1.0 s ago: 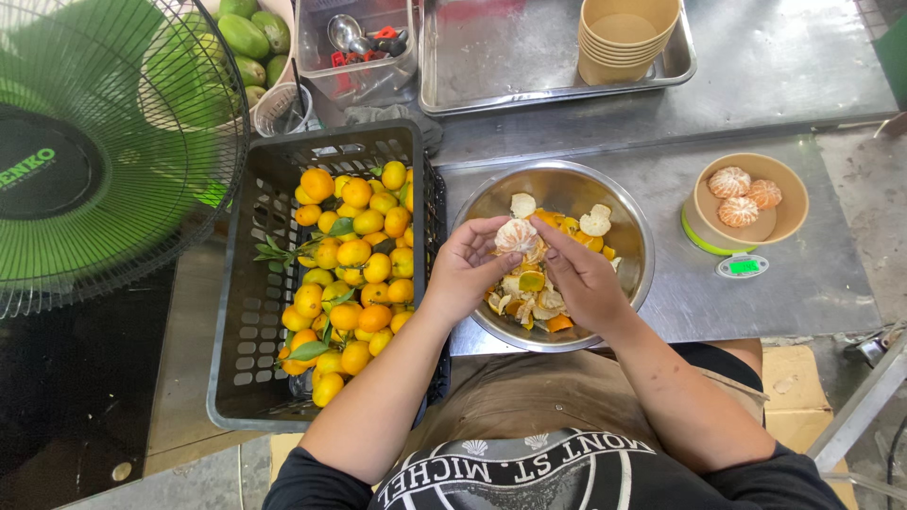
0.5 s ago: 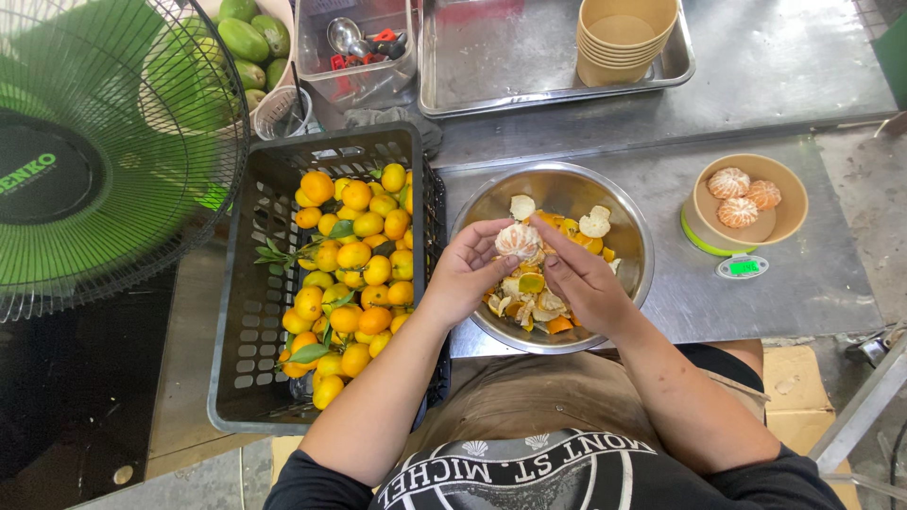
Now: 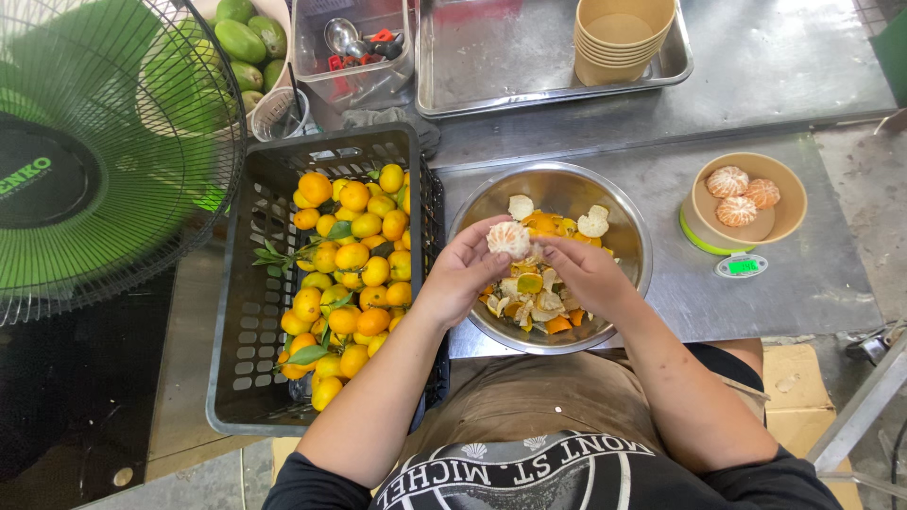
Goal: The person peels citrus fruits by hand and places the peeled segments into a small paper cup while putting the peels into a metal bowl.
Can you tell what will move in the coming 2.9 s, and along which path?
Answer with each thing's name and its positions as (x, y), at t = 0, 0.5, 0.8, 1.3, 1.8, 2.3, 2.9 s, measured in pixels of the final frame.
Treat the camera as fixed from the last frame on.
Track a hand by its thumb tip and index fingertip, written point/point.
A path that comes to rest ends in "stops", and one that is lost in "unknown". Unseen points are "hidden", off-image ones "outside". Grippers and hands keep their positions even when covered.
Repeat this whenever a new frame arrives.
peeled mandarin with white pith: (509, 239) (501, 238) (501, 241) (502, 240) (502, 242) (506, 242) (491, 230)
left hand: (506, 258)/(508, 218) (512, 258)/(497, 221) (514, 261)/(500, 225) (512, 260)/(501, 225) (513, 264)/(505, 219) (513, 264)/(509, 220) (466, 225)/(511, 222)
right hand: (550, 250)/(536, 239) (546, 258)/(533, 220) (535, 262)/(523, 230) (535, 265)/(526, 226) (540, 265)/(528, 229) (545, 258)/(531, 227) (547, 260)/(556, 260)

